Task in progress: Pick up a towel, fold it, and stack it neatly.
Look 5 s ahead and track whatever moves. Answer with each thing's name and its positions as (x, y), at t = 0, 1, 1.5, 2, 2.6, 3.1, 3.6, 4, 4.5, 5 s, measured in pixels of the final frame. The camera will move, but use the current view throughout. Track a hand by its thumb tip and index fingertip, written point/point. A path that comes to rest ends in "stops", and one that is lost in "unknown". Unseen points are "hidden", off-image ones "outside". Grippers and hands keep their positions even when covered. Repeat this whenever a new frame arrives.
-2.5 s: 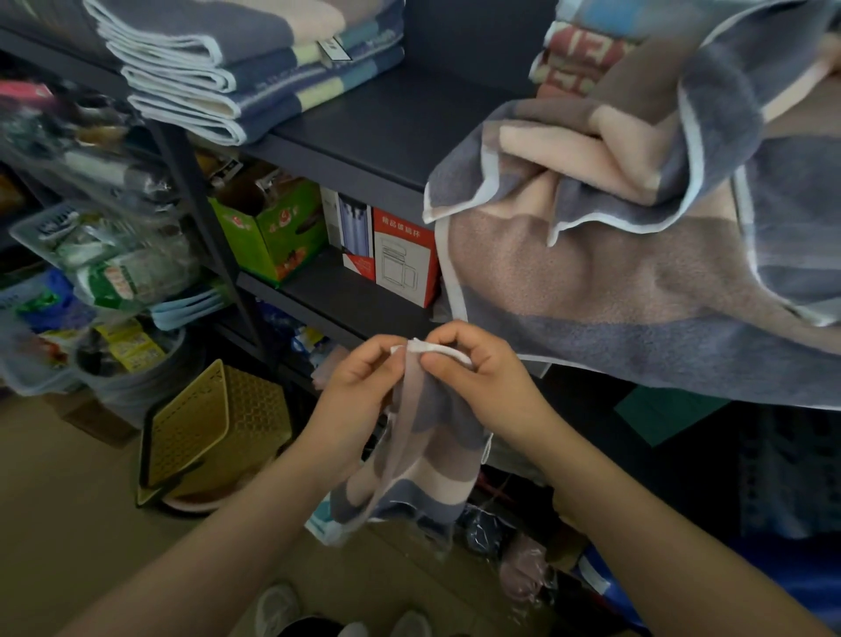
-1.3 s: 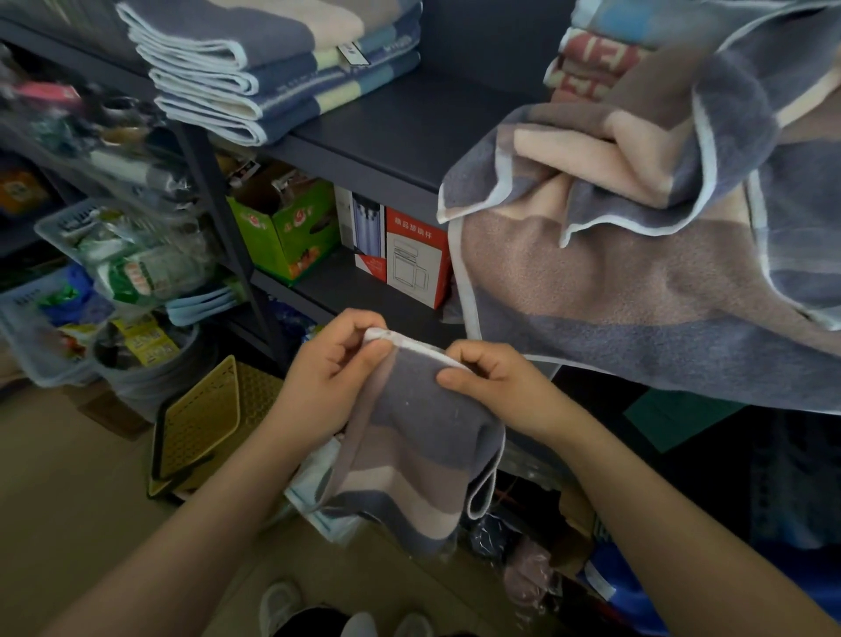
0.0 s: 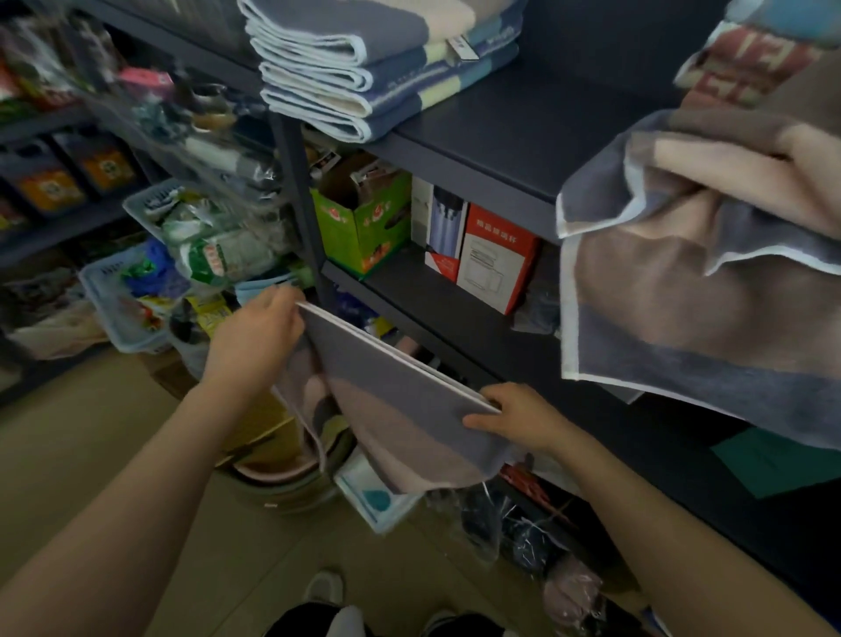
grey, brown and peach striped towel: (388, 407) (310, 391) (319, 352) (299, 380) (313, 356) (292, 374) (295, 359) (285, 362) (302, 332) (292, 308)
left hand: (294, 306)/(292, 295) (333, 293)/(328, 312) (329, 306)/(327, 286) (328, 279)/(332, 266) (333, 262)/(334, 258) (333, 274)/(340, 272) (337, 259)/(345, 262) (315, 273)/(323, 265) (280, 242)/(277, 244) (254, 192)/(259, 192)
right hand: (462, 419)/(494, 421) (347, 335)/(344, 328) (351, 312)/(341, 301) (351, 292)/(344, 284) (348, 291)/(337, 290) (352, 295)/(349, 292) (341, 282)/(338, 276) (323, 272)/(356, 277) (371, 308)/(374, 308) (370, 245)/(383, 250)

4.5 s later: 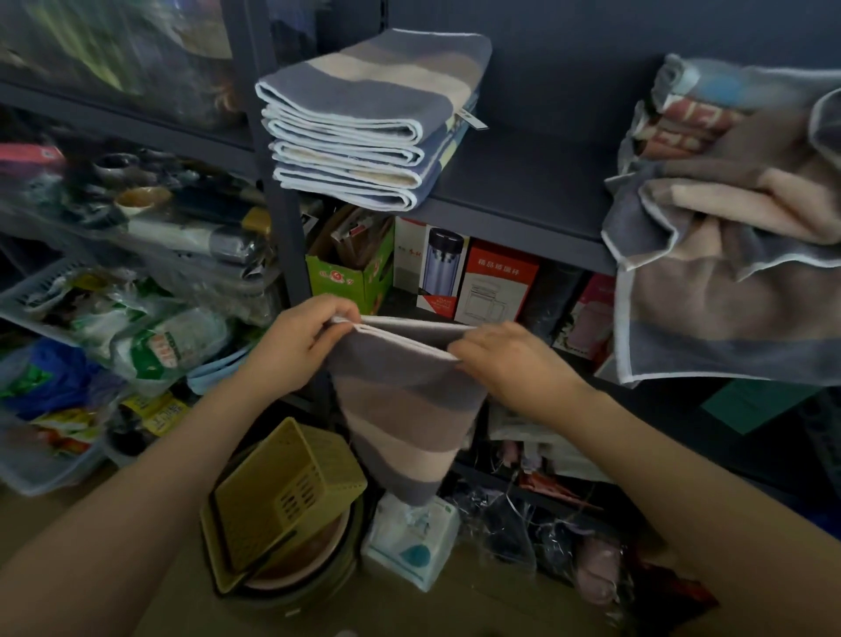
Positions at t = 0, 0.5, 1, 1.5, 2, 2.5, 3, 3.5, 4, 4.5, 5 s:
grey, brown and peach striped towel: (405, 407) (399, 387) (369, 298) (393, 111) (384, 75) (380, 115) (400, 41) (394, 24) (387, 9) (394, 39) (391, 44)
left hand: (353, 322)/(364, 325) (331, 278)/(342, 278) (279, 147)/(303, 136) outside outside (355, 13)/(363, 23) (444, 63)/(442, 67) (360, 80)/(359, 72) (348, 68)/(344, 50) (351, 114)/(361, 93) (364, 91)/(368, 116)
right hand: (465, 366)/(462, 364) (467, 308)/(480, 310) (451, 167)/(435, 150) outside outside (470, 15)/(468, 43) (458, 36)/(471, 43) (419, 87)/(396, 71) (419, 32)/(428, 14) (410, 166)/(399, 183) (445, 93)/(441, 71)

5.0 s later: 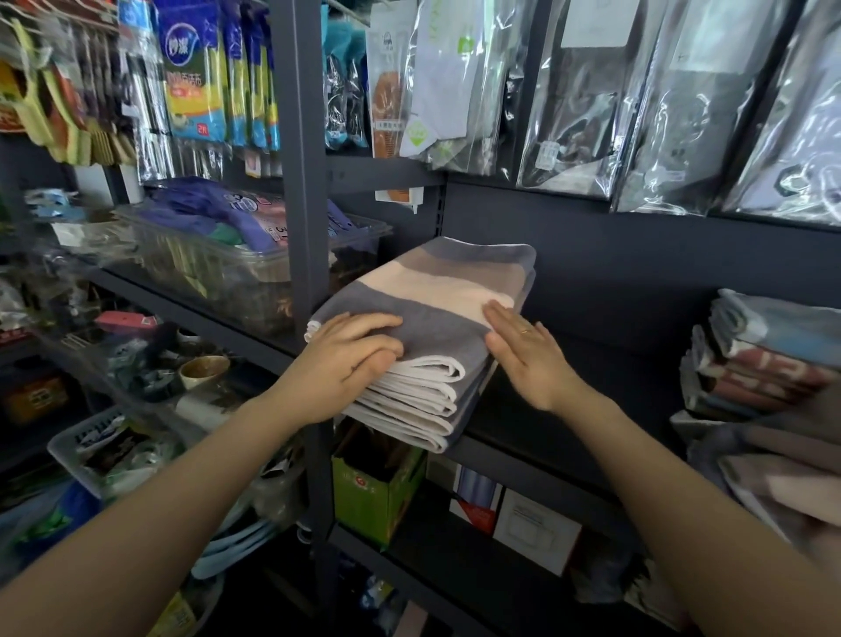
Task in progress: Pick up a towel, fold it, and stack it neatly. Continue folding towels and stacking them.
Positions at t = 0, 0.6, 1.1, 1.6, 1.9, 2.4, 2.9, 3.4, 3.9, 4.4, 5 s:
grey, brown and peach striped towel: (782, 479) (782, 479) (782, 479) (782, 479) outside hidden outside outside hidden hidden outside
left hand: (398, 347)/(404, 351) (481, 375)/(459, 295) (492, 340)/(472, 294) (690, 495)/(690, 440) (837, 560)/(819, 495) outside (827, 463)/outside outside outside outside outside
right hand: (483, 334)/(481, 305) (479, 295)/(484, 271) (537, 329)/(534, 332) outside/(821, 486) outside outside outside outside outside outside (577, 635)/outside

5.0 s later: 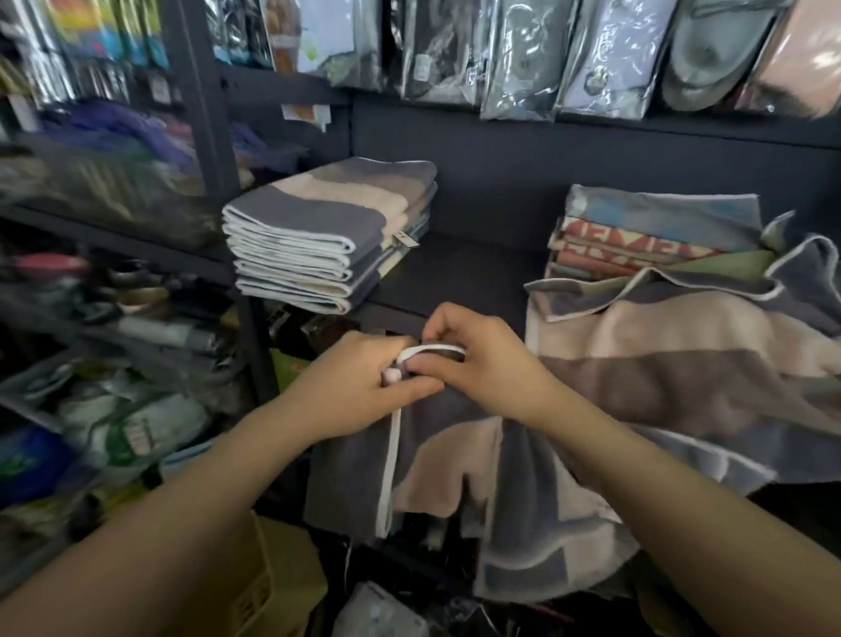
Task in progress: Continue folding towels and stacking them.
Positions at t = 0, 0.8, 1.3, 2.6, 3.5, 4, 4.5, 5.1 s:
grey, brown and peach striped towel: (473, 479) (317, 452) (332, 542) (323, 523) (306, 537) (296, 546) (311, 547) (328, 561)
left hand: (440, 380)/(418, 380) (246, 316)/(266, 335) (326, 358)/(324, 372) (280, 364)/(290, 367) (342, 403)/(365, 401) (339, 413)/(360, 427) (356, 421)/(366, 423) (333, 430)/(360, 431)
right hand: (403, 360)/(428, 351) (431, 425)/(435, 440) (370, 419)/(360, 377) (385, 413)/(376, 424) (347, 425)/(350, 434) (344, 432)/(358, 438) (352, 457)/(358, 457) (360, 451)/(362, 445)

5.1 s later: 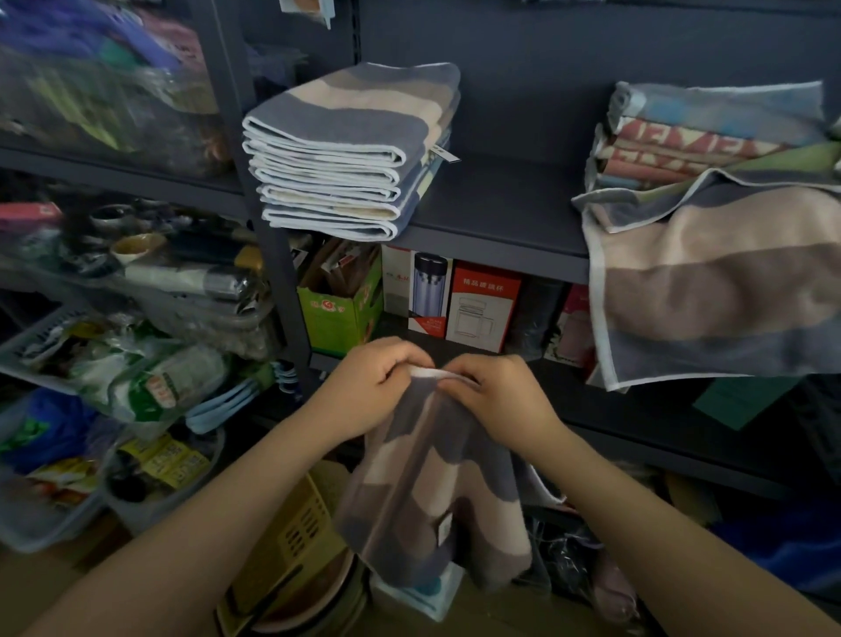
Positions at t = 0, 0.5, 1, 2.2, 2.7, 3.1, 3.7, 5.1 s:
grey, brown and peach striped towel: (434, 479) (398, 480) (397, 480) (414, 438) (430, 439) (422, 411) (425, 459) (465, 347)
left hand: (406, 358)/(433, 357) (406, 344)/(374, 370) (375, 393)/(355, 391) (380, 336)/(365, 365) (419, 326)/(424, 319) (415, 328)/(422, 311) (418, 317)/(429, 304) (394, 226)/(408, 221)
right hand: (436, 377)/(434, 372) (439, 450)/(461, 449) (497, 420)/(495, 402) (471, 371)/(464, 358) (441, 368)/(429, 349) (443, 345)/(434, 339) (423, 336)/(416, 330) (534, 260)/(551, 260)

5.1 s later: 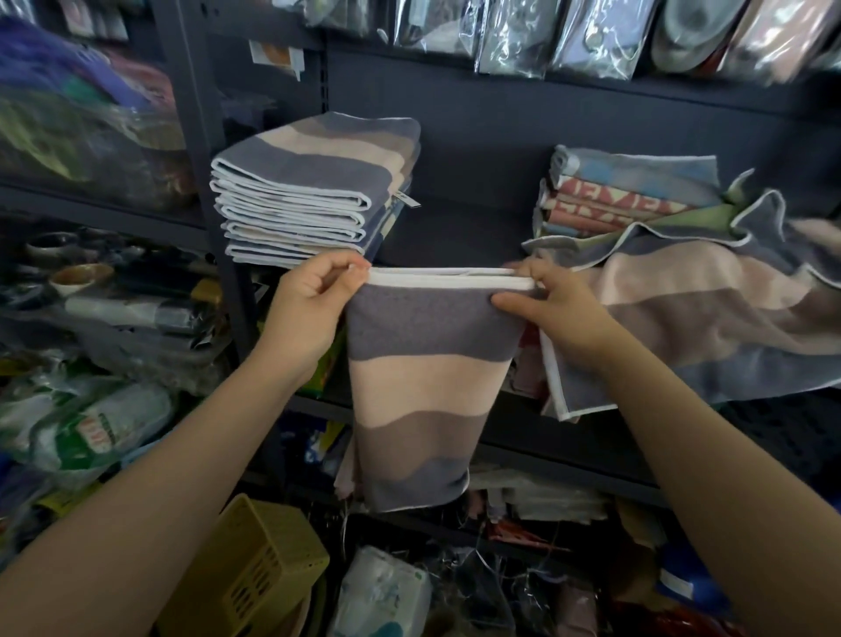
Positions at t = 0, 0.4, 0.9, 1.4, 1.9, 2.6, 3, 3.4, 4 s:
grey, brown and peach striped towel: (427, 384) (463, 291) (454, 306) (463, 283) (462, 291) (474, 278) (466, 303) (456, 309) (450, 318)
left hand: (360, 268)/(373, 264) (413, 166)/(427, 131) (466, 247)/(466, 230) (431, 269)/(417, 251) (422, 331)/(410, 328) (407, 318)/(425, 307) (393, 355)/(414, 332) (398, 329)/(402, 325) (418, 323)/(399, 311)
right hand: (489, 302)/(504, 302) (496, 171)/(510, 157) (492, 215)/(504, 201) (515, 366)/(520, 354) (499, 378)/(508, 369) (561, 357)/(551, 334) (541, 352)/(545, 351) (518, 381)/(518, 396) (400, 291)/(360, 284)

